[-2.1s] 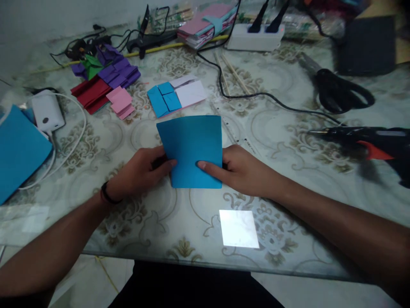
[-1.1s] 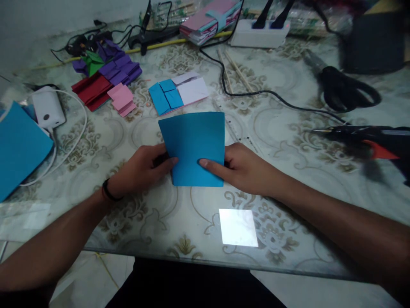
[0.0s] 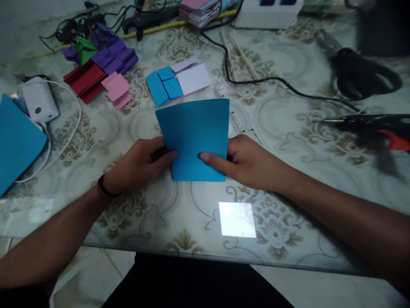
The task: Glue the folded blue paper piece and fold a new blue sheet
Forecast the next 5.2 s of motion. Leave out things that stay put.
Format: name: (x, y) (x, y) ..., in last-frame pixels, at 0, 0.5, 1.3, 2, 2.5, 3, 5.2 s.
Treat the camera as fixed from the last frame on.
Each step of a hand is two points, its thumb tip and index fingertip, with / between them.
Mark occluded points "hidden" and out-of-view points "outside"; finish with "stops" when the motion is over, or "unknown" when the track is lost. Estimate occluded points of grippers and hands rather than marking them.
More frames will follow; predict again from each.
folded blue paper sheet: (196, 140) (197, 140) (196, 138) (198, 135) (199, 132) (199, 131) (193, 144)
left hand: (177, 155)/(166, 162) (178, 155)/(168, 161) (177, 155)/(170, 161) (178, 155)/(172, 159) (178, 154)/(175, 156) (179, 154)/(170, 158) (175, 154)/(169, 160)

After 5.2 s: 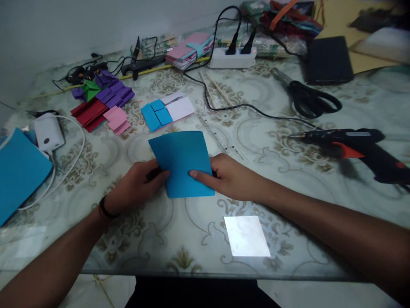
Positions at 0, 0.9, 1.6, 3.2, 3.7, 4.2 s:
folded blue paper sheet: (184, 163) (185, 164) (186, 173) (190, 169) (187, 173) (190, 182)
left hand: (170, 173)/(165, 179) (171, 173)/(168, 177) (175, 182)/(167, 190) (171, 171)/(165, 180) (170, 176)/(167, 184) (166, 169)/(167, 174)
right hand: (188, 176)/(211, 182) (189, 174)/(212, 182) (188, 179)/(210, 187) (189, 169)/(210, 179) (193, 154)/(207, 170) (192, 156)/(203, 173)

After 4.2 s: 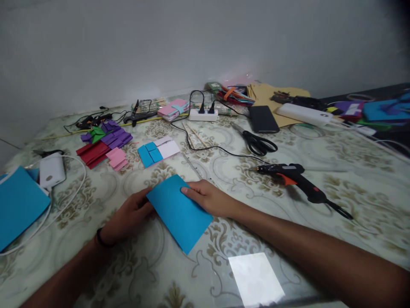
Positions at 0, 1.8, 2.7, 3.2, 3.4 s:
folded blue paper sheet: (179, 211) (182, 240) (172, 245) (173, 241) (166, 238)
right hand: (179, 188)/(190, 202) (176, 217)/(193, 224) (180, 220)/(188, 226) (181, 216)/(179, 219) (184, 216)/(185, 219)

